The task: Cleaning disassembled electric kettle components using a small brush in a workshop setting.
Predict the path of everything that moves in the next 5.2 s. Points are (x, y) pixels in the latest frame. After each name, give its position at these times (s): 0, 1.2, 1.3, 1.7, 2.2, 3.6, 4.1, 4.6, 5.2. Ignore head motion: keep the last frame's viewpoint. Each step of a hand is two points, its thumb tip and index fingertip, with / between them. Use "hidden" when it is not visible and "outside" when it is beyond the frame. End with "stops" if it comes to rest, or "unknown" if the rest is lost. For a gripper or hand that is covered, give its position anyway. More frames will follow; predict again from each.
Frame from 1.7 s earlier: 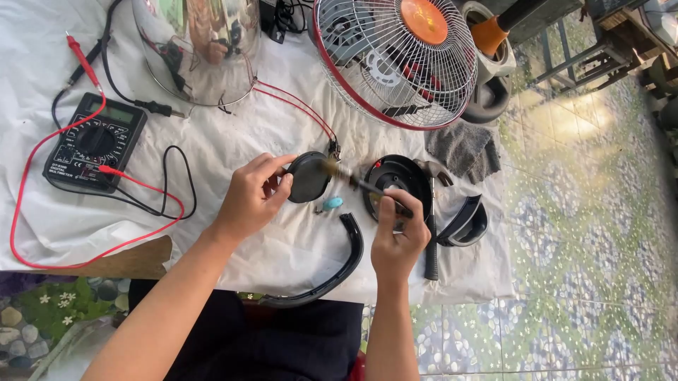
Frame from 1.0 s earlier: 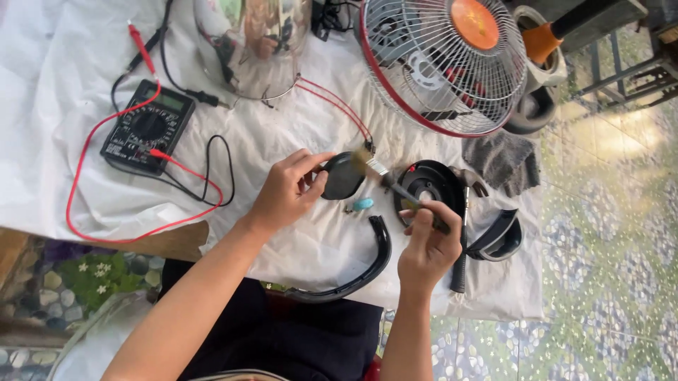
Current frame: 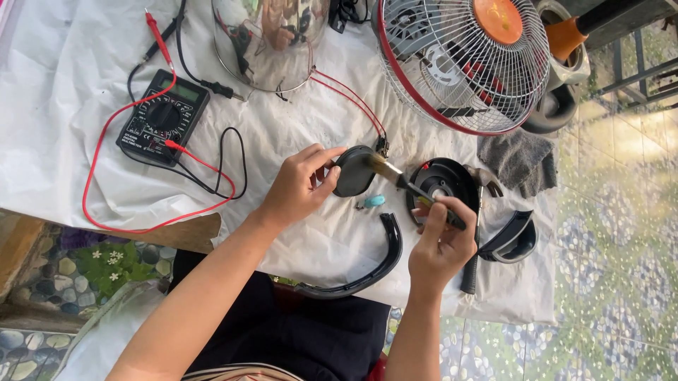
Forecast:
small paintbrush: (411, 187) (389, 198) (407, 189) (409, 189) (386, 209) (405, 201) (413, 195) (405, 198) (396, 202)
right hand: (443, 205)/(438, 200) (422, 206)/(414, 203) (446, 207)/(435, 198) (444, 205)/(434, 197) (417, 206)/(409, 207) (434, 209)/(427, 206) (450, 209)/(447, 207) (431, 211)/(431, 207) (426, 221)/(419, 215)

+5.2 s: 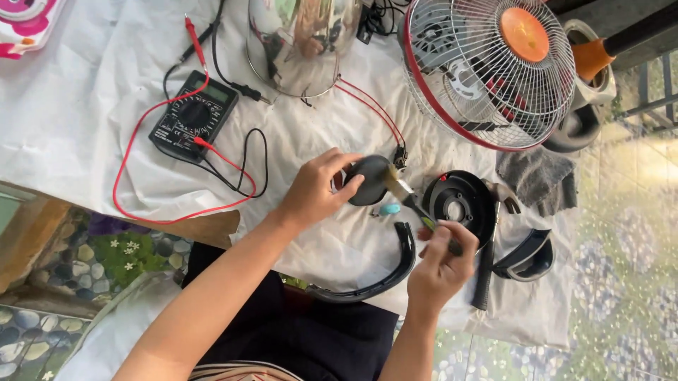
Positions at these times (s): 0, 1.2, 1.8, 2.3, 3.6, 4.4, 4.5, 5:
small paintbrush: (417, 208) (454, 217) (444, 216) (398, 214) (429, 184) (433, 179) (410, 210) (414, 187)
left hand: (361, 175)/(366, 156) (363, 185)/(364, 167) (352, 190)/(362, 187) (364, 221)/(364, 143) (365, 215)/(362, 137) (366, 214)/(366, 141) stops
right hand: (446, 228)/(440, 222) (493, 246)/(492, 240) (470, 232)/(470, 228) (433, 236)/(433, 229) (472, 193)/(464, 188) (486, 193)/(475, 191) (459, 196)/(447, 205) (457, 193)/(446, 192)

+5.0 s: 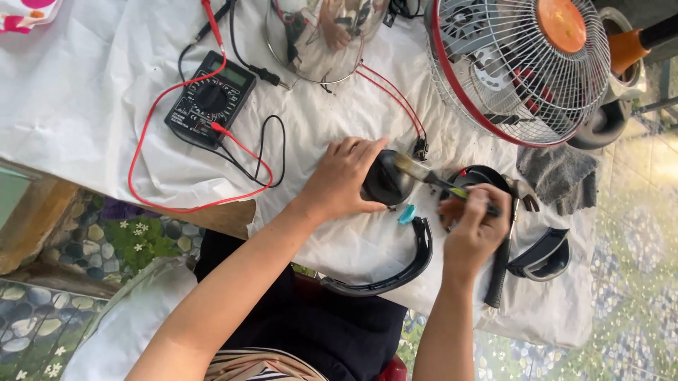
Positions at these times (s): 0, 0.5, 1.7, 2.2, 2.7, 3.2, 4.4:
round black kettle lid: (388, 178) (388, 178) (395, 181) (376, 151) (403, 204) (408, 222) (413, 226)
small paintbrush: (445, 185) (434, 189) (481, 205) (402, 193) stops
left hand: (383, 206)/(387, 137) (383, 205)/(388, 148) (393, 215)/(396, 144) (352, 145)/(386, 142) (403, 242)/(419, 167) (407, 234)/(424, 200) (403, 220)/(415, 207)
right hand: (482, 191)/(469, 189) (481, 196)/(467, 196) (523, 235)/(519, 232) (407, 196)/(431, 168) (431, 223)/(440, 196) (445, 235)/(440, 205) (455, 241)/(434, 216)

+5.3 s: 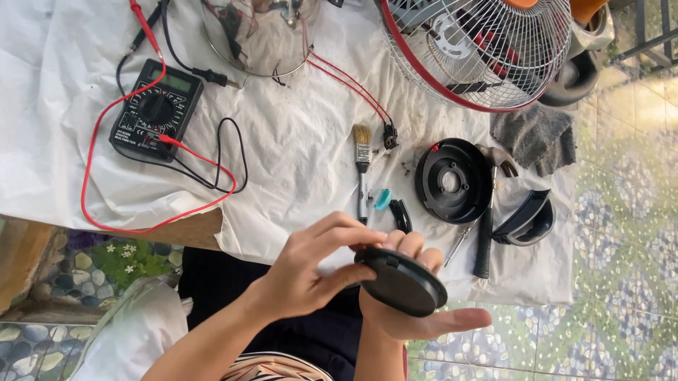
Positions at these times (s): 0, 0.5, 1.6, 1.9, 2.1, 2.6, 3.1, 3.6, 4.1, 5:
round black kettle lid: (402, 282) (401, 292) (395, 279) (394, 281) (395, 285) (396, 288) (391, 277) (297, 160) (288, 153) (293, 111)
small paintbrush: (362, 173) (362, 173) (362, 173) (362, 173) (362, 173) (362, 173) (362, 173) (362, 173) (352, 184) (506, 278)
curved black kettle handle: (402, 217) (402, 217) (402, 217) (402, 217) (402, 217) (402, 217) (402, 217) (402, 217) (402, 217) (409, 256)
left hand: (375, 274)/(382, 237) (373, 290)/(374, 259) (366, 273)/(368, 246) (365, 272)/(369, 247) (365, 276)/(369, 250) (366, 280)/(371, 252) (365, 273)/(372, 246) (277, 184)/(266, 170) (276, 168)/(262, 162) (357, 289)/(350, 276)
right hand: (488, 326)/(415, 279) (490, 321)/(413, 265) (492, 308)/(402, 274) (488, 313)/(401, 277) (490, 319)/(402, 278) (491, 315)/(406, 286) (484, 316)/(422, 235) (363, 181)/(379, 184) (351, 202)/(358, 191) (531, 302)/(529, 289)

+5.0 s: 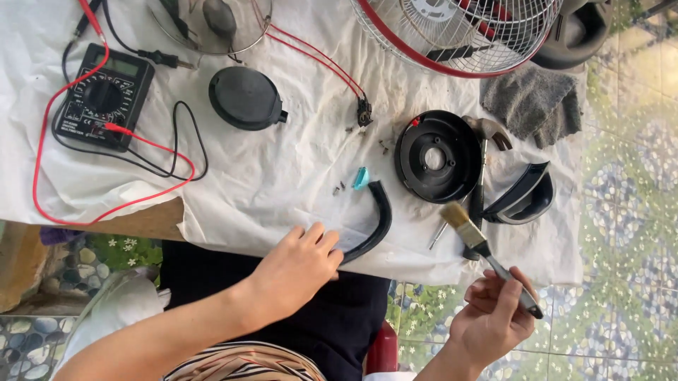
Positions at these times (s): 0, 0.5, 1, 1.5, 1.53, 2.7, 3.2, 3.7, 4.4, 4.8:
small paintbrush: (487, 257) (392, 218) (374, 198) (319, 247) (335, 239) (412, 189) (335, 199) (376, 174) (376, 192) (400, 191)
curved black kettle handle: (375, 235) (336, 182) (233, 136) (243, 137) (252, 145) (265, 168) (259, 176) (263, 168) (256, 178) (250, 204)
left hand: (331, 271)/(324, 258) (302, 197)/(327, 185) (158, 229)/(297, 149) (146, 235)/(309, 166) (157, 235)/(310, 167) (277, 203)/(271, 177) (262, 193)/(295, 188) (267, 189)/(300, 197) (272, 207)/(266, 147) (280, 221)/(272, 152)
right hand: (517, 282)/(516, 269) (422, 234)/(423, 218) (421, 226)/(417, 210) (357, 265)/(357, 254) (386, 254)/(388, 240) (446, 217)/(441, 202) (367, 218)/(362, 203) (385, 203)/(391, 186) (406, 218)/(402, 199) (428, 224)/(429, 204)

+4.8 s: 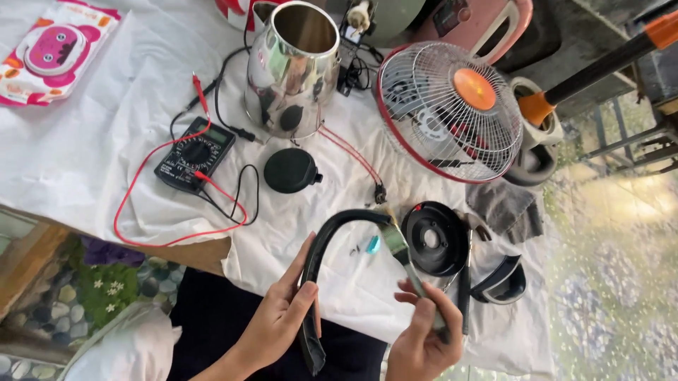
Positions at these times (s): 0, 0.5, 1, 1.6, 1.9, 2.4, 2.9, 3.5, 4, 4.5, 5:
small paintbrush: (411, 270) (379, 271) (379, 267) (353, 271) (396, 262) (406, 231) (412, 220) (394, 238) (424, 217) (407, 214) (397, 228)
curved black kettle handle: (314, 265) (306, 262) (309, 260) (306, 258) (315, 256) (377, 190) (369, 185) (374, 193) (369, 192) stops
left hand: (315, 286)/(314, 233) (306, 284)/(304, 234) (312, 286)/(306, 234) (305, 283)/(301, 235) (313, 278)/(312, 232) (361, 205)/(378, 177) (354, 188)/(372, 171) (358, 194)/(379, 179) (355, 193)/(377, 176) (353, 194)/(373, 177) (351, 194)/(371, 176)
right hand: (426, 303)/(427, 286) (394, 305)/(400, 289) (390, 293)/(402, 284) (360, 300)/(367, 287) (402, 287)/(411, 280) (414, 264)/(425, 245) (426, 240)/(432, 227) (415, 237)/(410, 240) (445, 227)/(443, 223) (423, 222)/(420, 219) (414, 228)/(410, 229)

